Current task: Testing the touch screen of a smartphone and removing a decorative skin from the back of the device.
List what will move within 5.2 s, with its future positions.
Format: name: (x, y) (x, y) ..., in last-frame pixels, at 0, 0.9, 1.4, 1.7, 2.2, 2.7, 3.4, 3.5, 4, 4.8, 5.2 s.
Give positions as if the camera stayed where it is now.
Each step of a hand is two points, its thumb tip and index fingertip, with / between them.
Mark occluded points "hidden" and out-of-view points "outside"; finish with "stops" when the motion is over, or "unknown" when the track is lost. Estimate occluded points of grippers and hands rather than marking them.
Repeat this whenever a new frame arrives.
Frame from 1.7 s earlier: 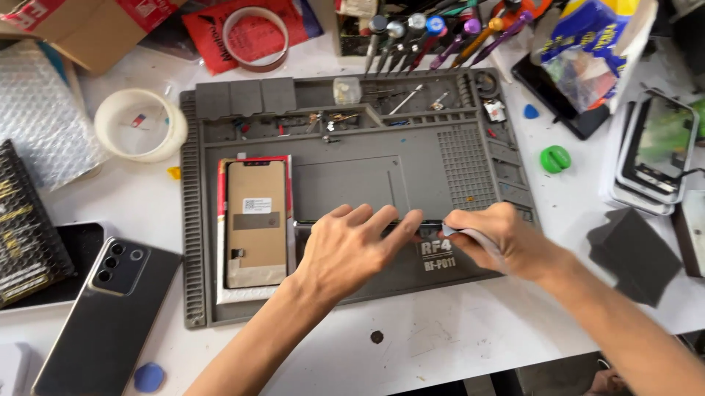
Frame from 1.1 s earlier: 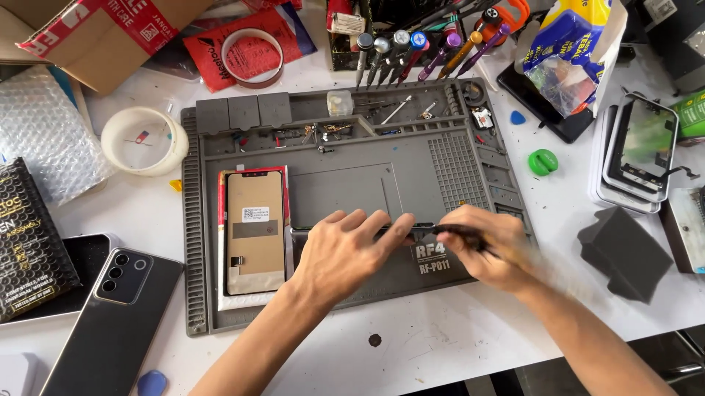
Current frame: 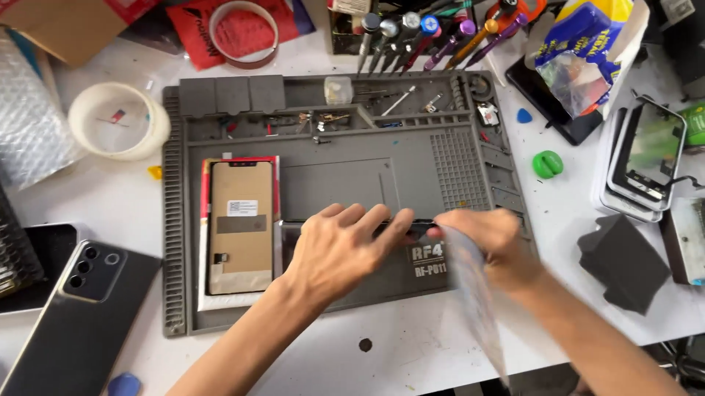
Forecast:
printed decorative phone skin: (474, 295) (466, 235) (457, 301) (422, 307) (504, 211) (535, 213) (410, 250) (412, 255) (407, 295) (438, 266) (413, 265)
left hand: (411, 228)/(404, 219) (412, 226)/(407, 215) (420, 232)/(407, 222) (401, 223)/(405, 222) (410, 226)/(403, 222) (412, 225)/(408, 217) (386, 234)/(379, 239) (383, 232)/(378, 236) (386, 230)/(396, 224) (361, 218)/(400, 219) (369, 227)/(402, 224)
right hand: (433, 236)/(435, 241) (438, 224)/(442, 241) (445, 234)/(447, 237) (446, 234)/(447, 235) (442, 232)/(445, 221) (440, 227)/(431, 255) (424, 214)/(415, 222) (431, 210)/(419, 219) (432, 215)/(426, 234) (449, 248)/(453, 248) (485, 231)/(485, 242)

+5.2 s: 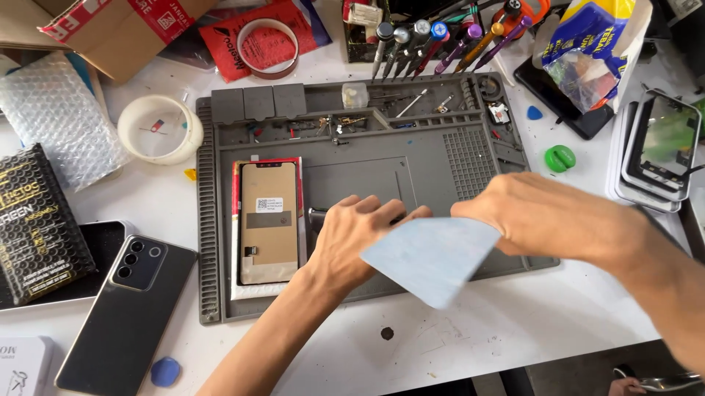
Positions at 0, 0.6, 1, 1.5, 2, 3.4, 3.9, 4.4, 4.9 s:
printed decorative phone skin: (432, 256) (456, 237) (464, 205) (492, 185) (451, 255) (479, 236) (485, 246) stops
left hand: (389, 219)/(420, 215) (417, 223)/(422, 219) (441, 226)/(421, 219) (438, 225)/(419, 216) (394, 213)/(422, 216) (429, 223)/(423, 217) stops
right hand: (501, 222)/(501, 232) (484, 241)/(486, 246) (451, 217)/(464, 208) (450, 234)/(467, 220) (466, 248)/(456, 238) (455, 223)/(466, 230) (465, 235)/(466, 238) (467, 244)/(471, 240) (469, 251)/(477, 239)

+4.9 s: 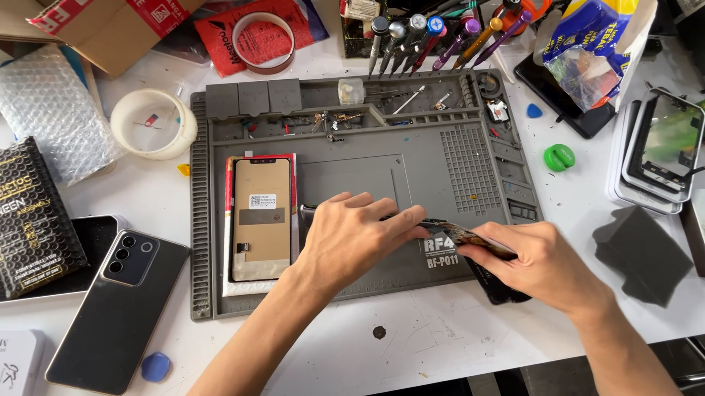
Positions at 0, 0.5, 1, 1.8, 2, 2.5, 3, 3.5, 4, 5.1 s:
silver-blue smartphone with round camera: (372, 218) (374, 221) (374, 223) (373, 224) (373, 222) (373, 223) (372, 224) (376, 219) (382, 178) (331, 187)
printed decorative phone skin: (481, 253) (481, 234) (510, 263) (505, 266) (504, 264) (481, 265) (477, 270) (491, 241) (492, 246) (429, 270)
left hand: (428, 225)/(411, 217) (430, 225)/(409, 218) (430, 226)/(407, 223) (433, 224)/(410, 221) (433, 223)/(410, 221) (429, 224)/(419, 218) (427, 224)/(416, 220) (431, 228)/(419, 210) (259, 188)/(290, 161) (263, 187)/(342, 140)
right hand: (464, 254)/(472, 242) (460, 227)/(454, 224) (453, 238)/(466, 233) (448, 238)/(459, 231) (449, 236)/(462, 230) (446, 231)/(442, 233) (447, 232)/(445, 232) (443, 227)/(438, 217) (465, 209)/(466, 202) (403, 202)/(422, 223)

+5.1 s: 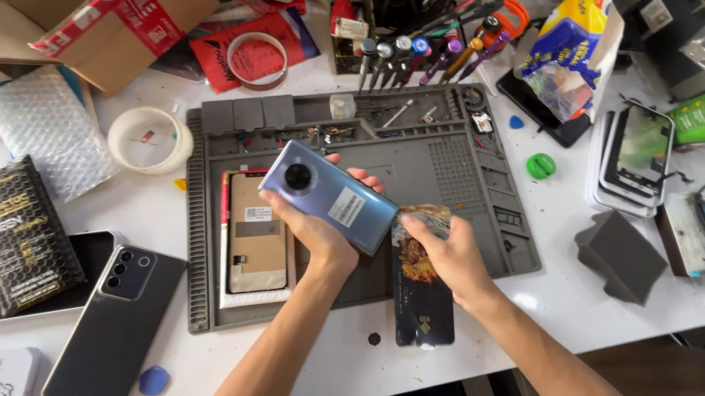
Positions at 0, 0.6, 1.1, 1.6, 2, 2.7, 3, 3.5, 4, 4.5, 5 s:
silver-blue smartphone with round camera: (329, 197) (333, 199) (350, 216) (340, 205) (343, 202) (339, 201) (343, 199) (342, 196) (344, 181) (339, 185) (335, 188)
printed decorative phone skin: (424, 275) (426, 267) (443, 246) (436, 233) (427, 239) (418, 235) (417, 235) (409, 235) (431, 222) (431, 228) (425, 230)
left hand: (264, 198)/(339, 152) (269, 195)/(350, 159) (284, 204)/(370, 177) (274, 196)/(359, 165) (281, 189)/(364, 163) (277, 188)/(360, 158) (284, 181)/(365, 158) (296, 158)/(361, 152) (295, 172)/(366, 162) (291, 189)/(371, 161) (298, 199)/(364, 165)
right hand: (399, 210)/(416, 230) (403, 210)/(405, 213) (427, 196)/(437, 193) (408, 206)/(422, 227) (408, 211)/(417, 239) (405, 203)/(418, 231) (395, 209)/(401, 198) (392, 208)/(395, 193) (411, 193)/(415, 211) (412, 204)/(419, 192) (398, 213)/(401, 209)

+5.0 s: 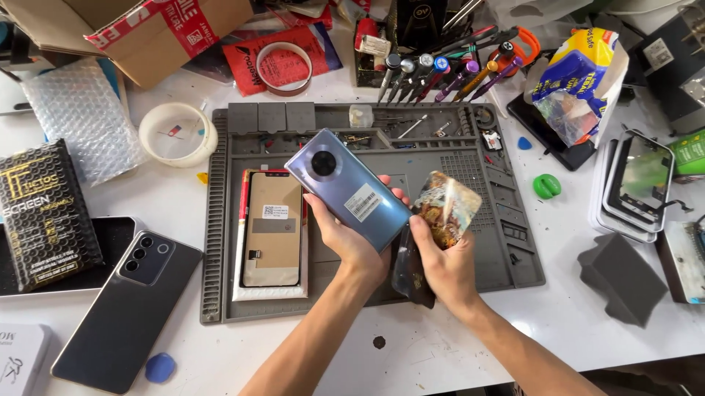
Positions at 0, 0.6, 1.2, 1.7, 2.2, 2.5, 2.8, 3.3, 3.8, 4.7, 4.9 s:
silver-blue smartphone with round camera: (349, 191) (353, 188) (355, 187) (352, 189) (358, 195) (362, 193) (367, 190) (378, 192) (370, 193) (341, 190) (346, 183)
printed decorative phone skin: (434, 236) (431, 249) (430, 257) (427, 261) (422, 277) (436, 279) (459, 283) (476, 292) (465, 291) (418, 289) (413, 289)
left hand: (313, 200)/(378, 172) (316, 192)/(378, 170) (313, 185)/(386, 177) (310, 191)/(376, 177) (314, 189)/(381, 176) (319, 183)/(386, 178) (329, 174)/(393, 181) (345, 169)/(408, 190) (325, 181)/(399, 190) (303, 204)/(372, 178) (305, 192)/(374, 170)
right hand: (408, 219)/(412, 216) (394, 227)/(396, 226) (409, 243)/(402, 226) (405, 247)/(399, 236) (429, 219)/(424, 234) (418, 218)/(424, 233) (417, 226)/(425, 248) (422, 236)/(428, 254) (413, 238)/(428, 260) (404, 223)/(410, 254) (408, 226)/(411, 251)

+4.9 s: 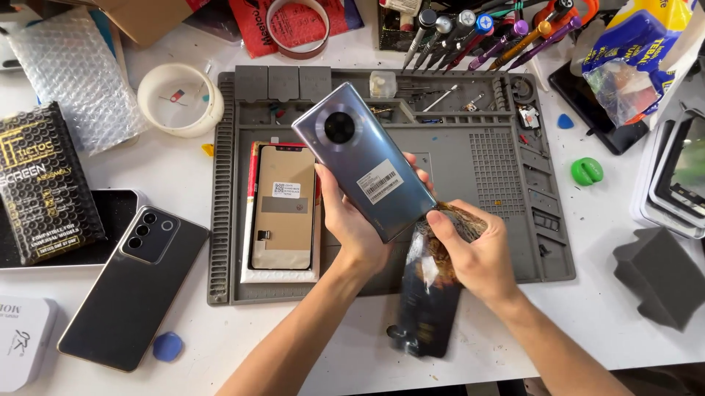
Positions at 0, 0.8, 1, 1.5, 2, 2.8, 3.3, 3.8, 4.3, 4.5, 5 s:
silver-blue smartphone with round camera: (365, 162) (358, 176) (362, 168) (377, 168) (361, 171) (354, 165) (368, 169) (373, 171) (322, 159) (329, 164) (355, 151)
printed decorative phone skin: (433, 279) (427, 280) (451, 283) (487, 283) (463, 283) (427, 280) (429, 289) (434, 287) (419, 264) (415, 264) (442, 266)
left hand: (319, 170)/(397, 148) (318, 185)/(404, 154) (320, 173)/(408, 156) (332, 154)/(415, 163) (322, 187)/(411, 163) (313, 162)/(395, 152) (323, 158)/(411, 162) (325, 161)/(415, 158) (273, 160)/(363, 142) (280, 169)/(369, 145) (309, 139)/(382, 129)
right hand: (431, 212)/(432, 238) (431, 213)/(423, 232) (420, 208)/(421, 234) (415, 226)/(439, 255) (425, 214)/(422, 238) (491, 208)/(476, 198) (571, 348)/(556, 353) unknown

